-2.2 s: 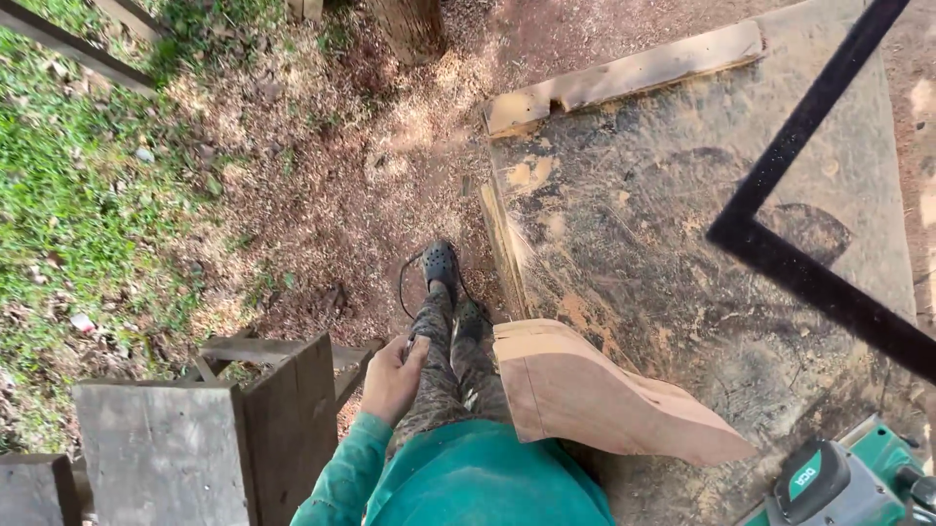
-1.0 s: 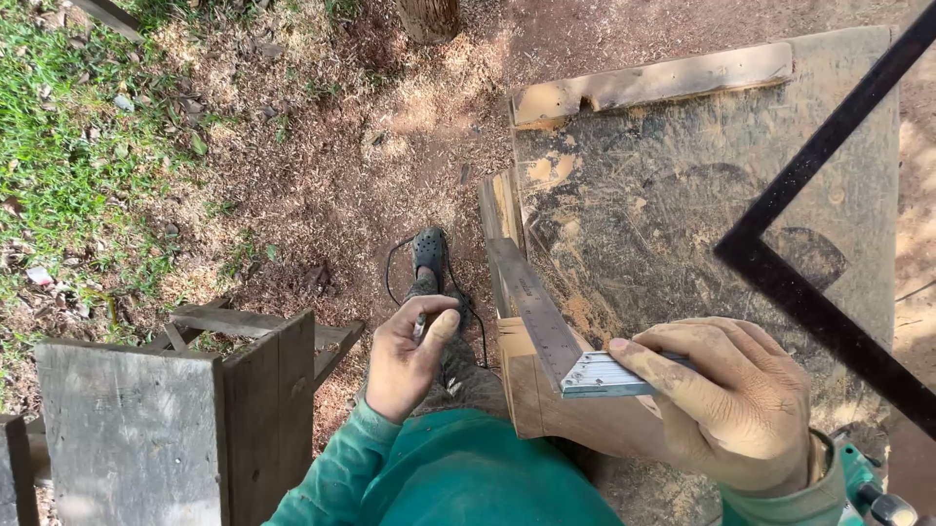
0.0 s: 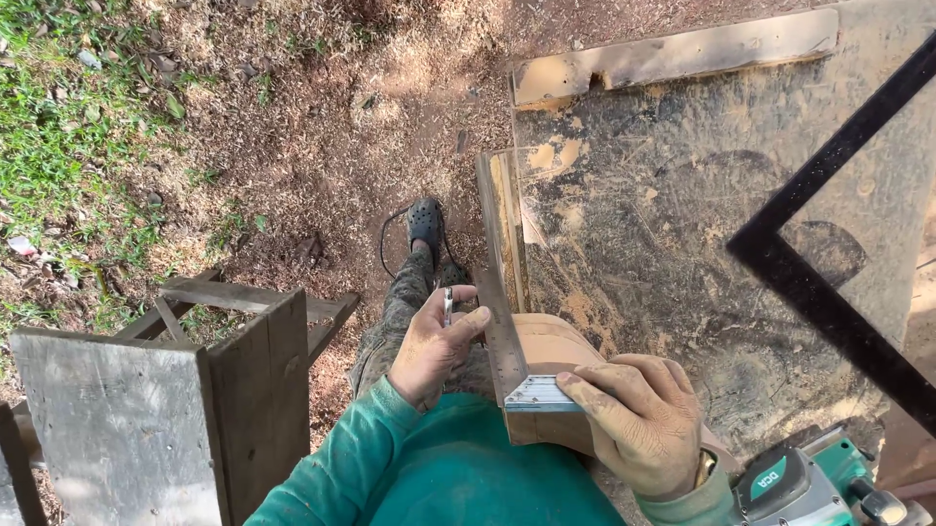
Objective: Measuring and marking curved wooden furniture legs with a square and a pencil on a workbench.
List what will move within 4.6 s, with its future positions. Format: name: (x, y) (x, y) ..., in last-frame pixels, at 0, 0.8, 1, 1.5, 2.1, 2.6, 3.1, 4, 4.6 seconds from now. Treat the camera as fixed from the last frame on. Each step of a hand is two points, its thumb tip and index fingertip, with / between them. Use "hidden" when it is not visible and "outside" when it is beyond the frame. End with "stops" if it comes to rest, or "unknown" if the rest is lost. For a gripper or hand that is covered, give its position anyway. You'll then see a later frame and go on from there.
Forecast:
small metal try square: (506, 355) (505, 346) (505, 347) (550, 320) (556, 307) (551, 306) (547, 308) (547, 311) (558, 311)
silver marking pen: (448, 307) (451, 302) (452, 302) (410, 305) (470, 331) (474, 326) (473, 326) (473, 323) (372, 294)
left hand: (480, 315)/(477, 293) (487, 318)/(484, 291) (486, 318)/(484, 293) (372, 260)/(439, 300) (508, 351)/(510, 347) (510, 348)/(513, 349) (512, 349)/(513, 350) (514, 349)/(511, 350) (414, 272)/(434, 263)
right hand: (583, 400)/(562, 382) (578, 390)/(556, 372) (577, 389)/(557, 370) (604, 366)/(610, 351) (551, 375)/(602, 326) (552, 376)/(601, 328) (551, 379)/(601, 329) (551, 380)/(600, 331) (612, 364)/(613, 339)

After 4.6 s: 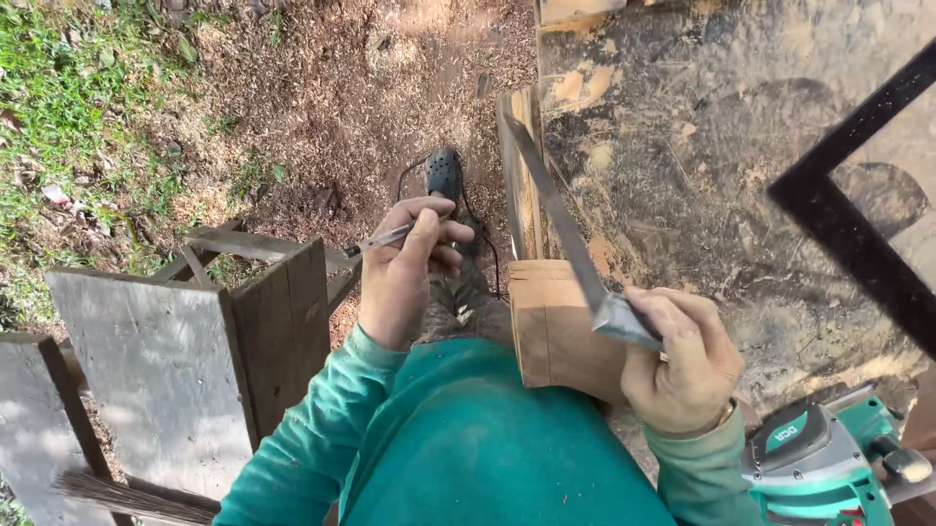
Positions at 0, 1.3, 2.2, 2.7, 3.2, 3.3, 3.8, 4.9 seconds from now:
small metal try square: (578, 260) (516, 293) (518, 293) (519, 294) (518, 289) (517, 290) (517, 289) (520, 305)
silver marking pen: (383, 238) (450, 262) (453, 263) (454, 262) (453, 264) (453, 264) (452, 263) (525, 217)
left hand: (426, 215)/(448, 207) (497, 267)/(491, 252) (497, 270)/(493, 255) (497, 270)/(493, 256) (496, 267)/(491, 258) (497, 266)/(492, 260) (497, 266)/(493, 258) (534, 238)/(519, 232)
right hand: (632, 316)/(635, 290) (586, 331)/(567, 313) (596, 338)/(571, 312) (599, 337)/(572, 310) (594, 332)/(571, 306) (595, 331)/(571, 305) (588, 334)/(570, 303) (596, 344)/(569, 311)

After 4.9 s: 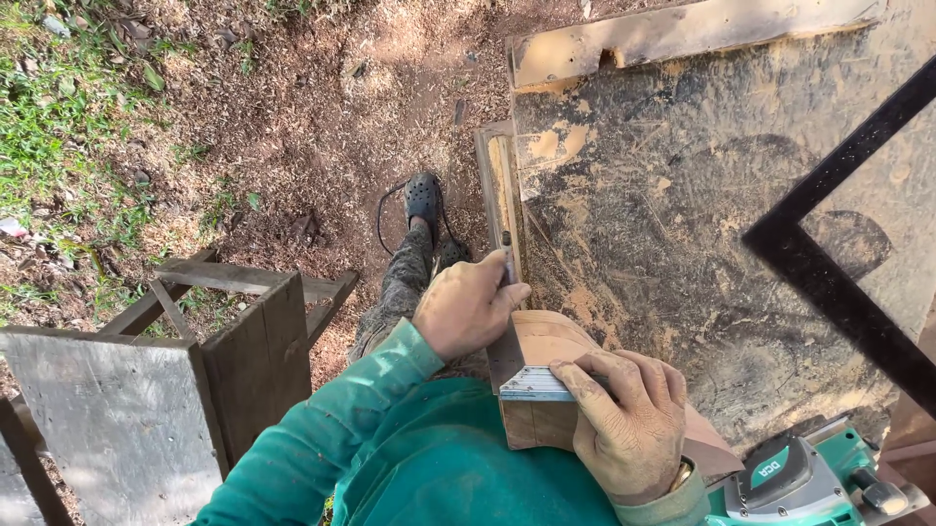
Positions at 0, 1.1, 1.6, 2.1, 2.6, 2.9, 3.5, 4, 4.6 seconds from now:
small metal try square: (507, 358) (523, 381) (523, 379) (535, 312) (596, 324) (661, 449) (602, 490) (594, 481) (587, 462)
silver marking pen: (509, 266) (543, 287) (558, 284) (409, 194) (396, 222) (386, 290) (352, 442) (553, 487) (565, 452)
left hand: (518, 288)/(503, 280) (544, 314)/(516, 304) (559, 322)/(526, 323) (442, 207)/(443, 218) (429, 234)/(430, 239) (409, 290)/(412, 274) (395, 417)/(402, 399) (545, 505)/(553, 498) (558, 473)/(564, 460)
right hand: (585, 395)/(556, 365) (585, 395)/(555, 365) (587, 391)/(557, 362) (614, 361)/(602, 340) (678, 368)/(681, 363) (733, 479)/(771, 470) (638, 484)/(633, 483) (613, 476)/(617, 470) (609, 456)/(612, 453)

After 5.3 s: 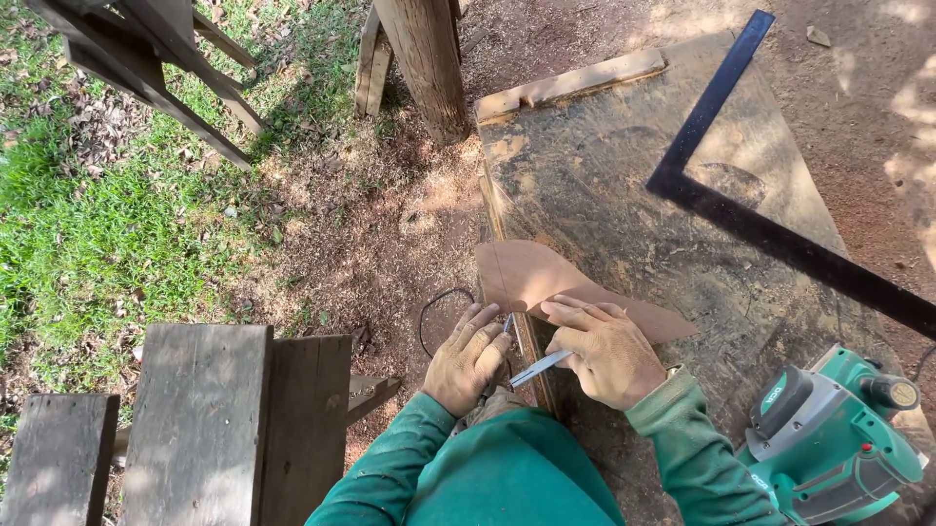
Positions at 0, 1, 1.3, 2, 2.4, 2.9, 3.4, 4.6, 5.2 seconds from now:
small metal try square: (538, 367) (522, 334) (516, 306) (509, 303) (509, 303) stops
silver marking pen: (506, 326) (426, 386) (425, 409) (425, 418) (427, 417) (462, 422) (485, 354) (534, 352) (533, 349)
left hand: (505, 346)/(508, 337) (444, 363)/(442, 352) (444, 385)/(442, 374) (444, 396)/(444, 384) (445, 400)/(444, 388) (496, 432)/(481, 377) (509, 358)/(515, 356) (523, 328)/(526, 333) (522, 329)/(528, 334)
right hand: (556, 361)/(557, 353) (549, 329)/(541, 320) (535, 306)/(536, 298) (549, 299)/(534, 290) (548, 300)/(530, 288) (549, 299)/(533, 290) (546, 310)/(541, 303) stops

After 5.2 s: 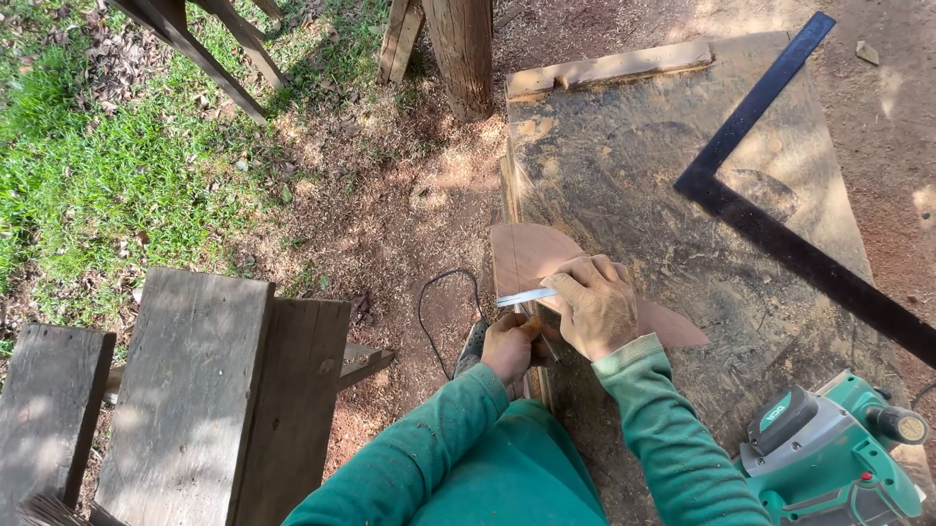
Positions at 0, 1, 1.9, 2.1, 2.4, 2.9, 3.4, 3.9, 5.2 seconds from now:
small metal try square: (524, 297) (518, 293) (533, 285) (512, 267) (385, 397) (341, 358) (349, 323) (361, 278) (370, 272)
silver marking pen: (541, 340) (539, 347) (526, 375) (467, 382) (345, 405) (363, 397) (360, 349) (372, 306) hidden
curved wooden furniture leg: (541, 254) (541, 254) (541, 254) (541, 254) (541, 254) (541, 254) (534, 231) (547, 221) (487, 241)
left hand: (533, 318)/(538, 325) (531, 318)/(534, 325) (522, 392)/(526, 394) (486, 400)/(481, 411) (357, 395)/(403, 359) (380, 391)/(389, 382) (374, 340)/(383, 346) (385, 298)/(391, 309) (403, 324)/(399, 319)
right hand: (559, 294)/(554, 290) (549, 286)/(549, 290) (546, 290)/(558, 273) (578, 286)/(574, 275) (464, 404)/(451, 387) (554, 345)/(583, 277) (574, 337)/(597, 260) (587, 318)/(640, 264) (559, 327)/(556, 299)

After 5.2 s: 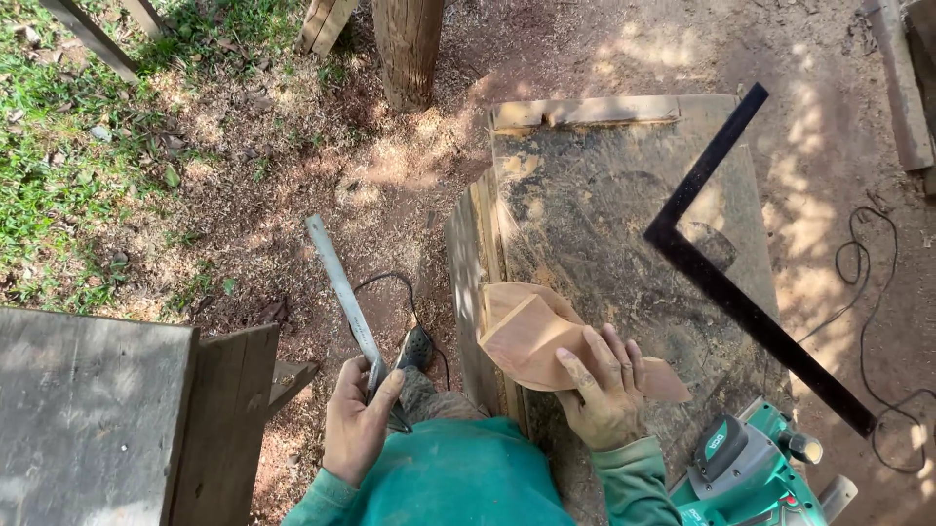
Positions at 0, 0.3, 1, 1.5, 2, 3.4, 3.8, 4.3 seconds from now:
small metal try square: (354, 314) (403, 323) (500, 366) (501, 359) (499, 369) (534, 351) (568, 326) (546, 345)
silver marking pen: hidden (358, 395) (481, 402) (476, 390) (446, 416) (528, 290) (564, 327) (556, 326)
curved wooden furniture leg: (553, 351) (577, 350) (507, 343) (505, 353) (613, 276) (614, 281) (621, 294) (618, 306)
left hand: (398, 378)/(387, 365) (425, 399)/(413, 383) (462, 396)/(447, 380) (452, 387)/(445, 363) (445, 425)/(439, 371) (529, 321)/(551, 310) (594, 320)/(583, 324) (574, 325)/(580, 308)
right hand: (558, 375)/(560, 352) (538, 390)/(566, 340) (512, 375)/(572, 327) (506, 369)/(570, 324) (508, 366)/(576, 325) (512, 364)/(578, 329) (521, 366)/(572, 330) (514, 368)/(569, 328)

